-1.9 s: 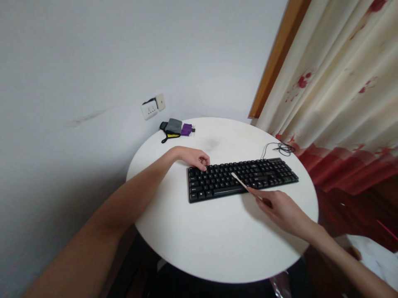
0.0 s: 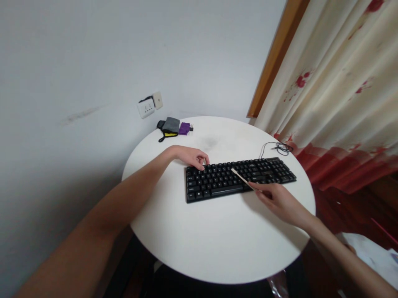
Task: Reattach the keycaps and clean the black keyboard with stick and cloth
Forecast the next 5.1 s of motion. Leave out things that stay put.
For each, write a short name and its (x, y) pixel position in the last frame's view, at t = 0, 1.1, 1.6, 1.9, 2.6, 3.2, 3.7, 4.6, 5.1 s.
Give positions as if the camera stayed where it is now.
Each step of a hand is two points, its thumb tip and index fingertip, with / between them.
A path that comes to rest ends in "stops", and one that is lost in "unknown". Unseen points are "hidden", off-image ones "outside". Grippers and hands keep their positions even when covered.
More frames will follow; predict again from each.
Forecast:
small white cleaning brush: (243, 179) (267, 183) (235, 166) (245, 175) (261, 193) (264, 176) (244, 170) (269, 195) (266, 170)
right hand: (258, 193)/(248, 184) (284, 201)/(272, 189) (247, 177)/(236, 170) (260, 188)/(249, 180) (279, 211)/(265, 196) (276, 189)/(267, 178) (256, 181)/(245, 173) (288, 214)/(274, 200) (278, 182)/(268, 173)

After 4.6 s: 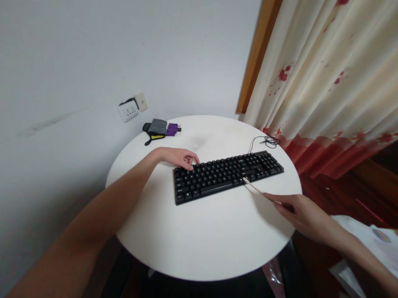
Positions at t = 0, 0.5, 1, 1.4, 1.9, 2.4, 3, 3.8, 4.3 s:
small white cleaning brush: (257, 189) (253, 165) (252, 172) (252, 177) (263, 186) (265, 173) (245, 166) (262, 168) (245, 163)
right hand: (275, 206)/(262, 194) (264, 176)/(255, 168) unknown

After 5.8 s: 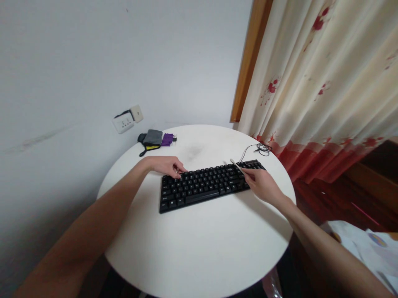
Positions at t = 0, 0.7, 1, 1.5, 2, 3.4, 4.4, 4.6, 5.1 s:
small white cleaning brush: (238, 167) (251, 196) (262, 190) (239, 167) (251, 183) (244, 175) (270, 183) (254, 168) (248, 173)
right hand: (245, 176)/(238, 172) (263, 213)/(253, 203) (273, 205)/(262, 194) (247, 175)/(240, 172) (264, 195)/(255, 188) (254, 186)/(248, 180) (280, 202)/(272, 190) (262, 179)/(255, 173) (258, 183)/(251, 178)

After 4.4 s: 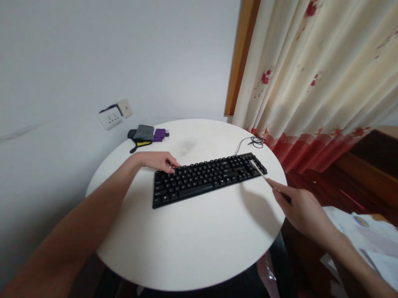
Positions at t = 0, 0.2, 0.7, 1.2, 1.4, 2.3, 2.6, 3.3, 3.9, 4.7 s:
small white cleaning brush: (262, 175) (247, 160) (242, 165) (253, 182) (256, 187) (238, 159) (244, 169) (266, 183) (248, 163) (257, 161)
right hand: (272, 192)/(265, 181) (255, 170)/(248, 165) (251, 175)/(244, 171) (266, 197)/(257, 188) (269, 203)/(260, 193) (245, 166)/(240, 166) (253, 180)/(247, 176) (278, 198)/(267, 187) (255, 173)/(249, 168) (264, 169)/(257, 163)

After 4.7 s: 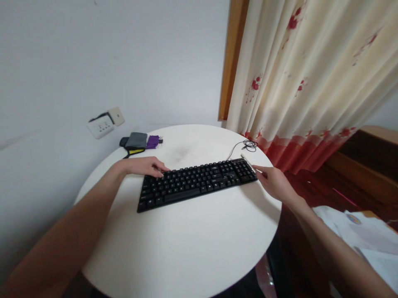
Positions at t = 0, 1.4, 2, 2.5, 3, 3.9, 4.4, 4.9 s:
small white cleaning brush: (251, 166) (247, 163) (264, 188) (266, 182) (258, 172) (267, 186) (269, 190) (271, 188)
right hand: (257, 173)/(251, 167) (255, 172)/(249, 166) (277, 203)/(268, 194) (274, 192)/(267, 186) (267, 179)/(260, 176) (277, 198)/(269, 189) (281, 205)/(273, 193) (282, 203)/(276, 192)

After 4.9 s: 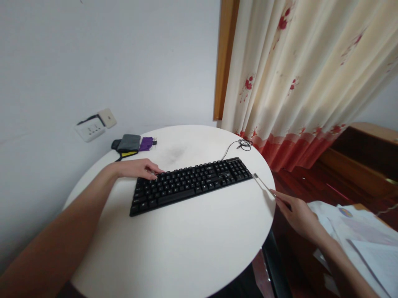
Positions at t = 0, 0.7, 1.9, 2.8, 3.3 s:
small white cleaning brush: (265, 185) (263, 187) (249, 170) (252, 173) (251, 156)
right hand: (276, 200)/(269, 190) (272, 200)/(266, 191) (259, 181)/(252, 174) (260, 183)/(253, 176) (255, 161)/(251, 159)

